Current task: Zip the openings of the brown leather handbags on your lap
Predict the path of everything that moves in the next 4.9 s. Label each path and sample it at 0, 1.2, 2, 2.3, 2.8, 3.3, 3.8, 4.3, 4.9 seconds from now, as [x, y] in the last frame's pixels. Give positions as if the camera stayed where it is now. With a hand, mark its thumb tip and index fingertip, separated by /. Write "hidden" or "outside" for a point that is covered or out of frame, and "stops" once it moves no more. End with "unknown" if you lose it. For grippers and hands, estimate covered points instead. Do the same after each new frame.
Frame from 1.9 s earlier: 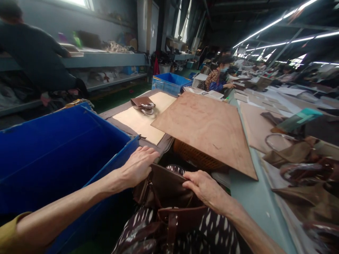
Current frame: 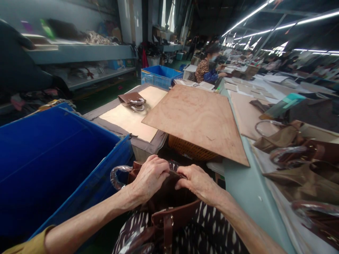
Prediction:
brown leather handbag: [168, 200] [168, 199] [167, 200] [167, 200] [165, 200] [163, 201] [162, 202] [160, 206] [157, 208]
left hand: [167, 172]/[168, 177] [167, 171]/[169, 171] [169, 170]/[163, 176] [170, 170]/[162, 175] [170, 168]/[168, 178] [158, 175]/[160, 176] [157, 174]/[157, 176] [146, 181]/[155, 176] [148, 177]/[149, 180]
right hand: [178, 184]/[178, 184] [177, 176]/[174, 180] [178, 179]/[175, 185] [177, 177]/[176, 184] [173, 174]/[173, 182] [175, 176]/[181, 184] [172, 175]/[176, 184] [161, 176]/[163, 186] [157, 175]/[159, 184]

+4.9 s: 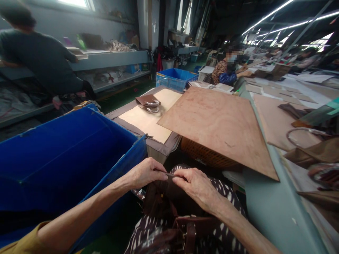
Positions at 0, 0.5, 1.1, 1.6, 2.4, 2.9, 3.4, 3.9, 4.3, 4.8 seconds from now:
brown leather handbag: [175, 210] [173, 211] [183, 210] [186, 212] [212, 236] [224, 200] [201, 205] [204, 217] [192, 222] [197, 219]
left hand: [166, 178]/[167, 181] [165, 178]/[165, 183] [168, 179]/[165, 189] [169, 180]/[162, 190] [207, 190]/[201, 199] [185, 182]/[179, 160] [161, 188]/[174, 182] [163, 195]/[181, 191] [160, 194]/[181, 196] [166, 196]/[186, 201]
right hand: [175, 177]/[176, 186] [167, 176]/[168, 185] [190, 181]/[195, 192] [215, 197]/[219, 207] [198, 199]/[197, 202] [254, 191]/[247, 183] unknown

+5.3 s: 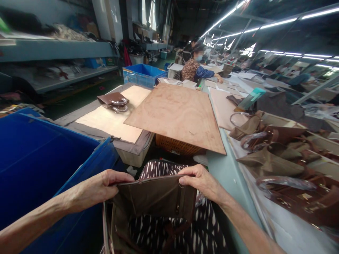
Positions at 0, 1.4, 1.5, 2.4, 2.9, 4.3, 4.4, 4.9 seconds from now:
left hand: [119, 198]/[142, 192] [122, 200]/[137, 198] [122, 200]/[137, 198] [116, 202]/[140, 195] [116, 201]/[137, 196] [112, 198]/[135, 196] [112, 197]/[134, 195] [113, 195]/[131, 194]
right hand: [180, 181]/[176, 183] [175, 176]/[172, 178] [175, 175]/[173, 180] [171, 176]/[170, 175] [155, 181]/[157, 184] [145, 180]/[151, 185] [146, 180]/[150, 186] [139, 184]/[143, 185]

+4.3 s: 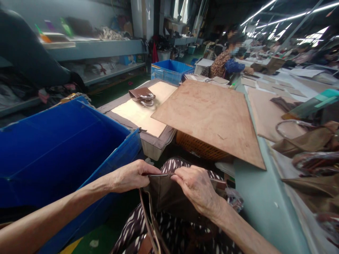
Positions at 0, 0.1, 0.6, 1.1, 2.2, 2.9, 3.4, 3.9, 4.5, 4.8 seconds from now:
brown leather handbag: [177, 208] [177, 207] [177, 207] [176, 207] [172, 185] hidden hidden [171, 189] [193, 208] [191, 209]
left hand: [146, 185]/[165, 189] [146, 184]/[164, 188] [146, 183]/[161, 186] [147, 181]/[159, 185] [170, 177]/[177, 174] unknown
right hand: [174, 176]/[178, 183] [174, 176]/[178, 183] [167, 179]/[171, 180] [166, 173]/[170, 180] unknown

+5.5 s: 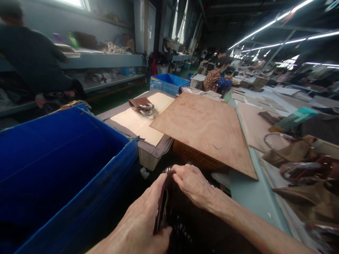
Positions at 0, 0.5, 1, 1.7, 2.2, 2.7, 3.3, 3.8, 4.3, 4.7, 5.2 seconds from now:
brown leather handbag: [191, 222] [173, 208] [177, 212] [175, 215] [174, 214] [173, 215] [174, 216] [173, 218] [171, 215] [172, 217] [174, 220]
left hand: [162, 232]/[168, 176] [144, 182]/[153, 178] [164, 183]/[171, 175] [172, 179]/[175, 180] [164, 190]/[168, 179] [161, 181]/[160, 183] [163, 182]/[158, 188] [162, 181]/[155, 190] [149, 178]/[147, 188] [152, 183]/[153, 190] [152, 188]/[155, 192]
right hand: [176, 175]/[176, 181] [179, 176]/[178, 182] [183, 179]/[180, 183] [181, 179]/[177, 184] [177, 177]/[176, 183] [176, 177]/[175, 183] [176, 177]/[173, 181] [168, 181]/[167, 184] [169, 181]/[170, 186] [170, 182]/[170, 188] [165, 182]/[174, 192]

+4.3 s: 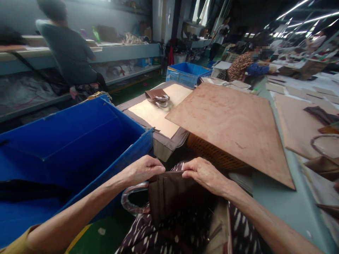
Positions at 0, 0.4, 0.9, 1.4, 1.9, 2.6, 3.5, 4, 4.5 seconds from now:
brown leather handbag: [186, 208] [188, 210] [189, 214] [189, 215] [190, 216] [191, 216] [190, 215] [190, 216] [188, 214]
left hand: [165, 169]/[162, 178] [168, 174]/[168, 180] [167, 179]/[170, 183] [168, 180]/[168, 186] [170, 179]/[170, 186] [167, 178]/[167, 183] [162, 173]/[163, 184] [163, 181]/[162, 189] [172, 185]/[169, 193]
right hand: [185, 175]/[185, 180] [186, 176]/[186, 182] [181, 176]/[190, 187] [178, 176]/[192, 188] [179, 176]/[187, 186] [176, 179]/[184, 186] [171, 180]/[176, 188] [169, 181]/[169, 186] [187, 180]/[190, 184]

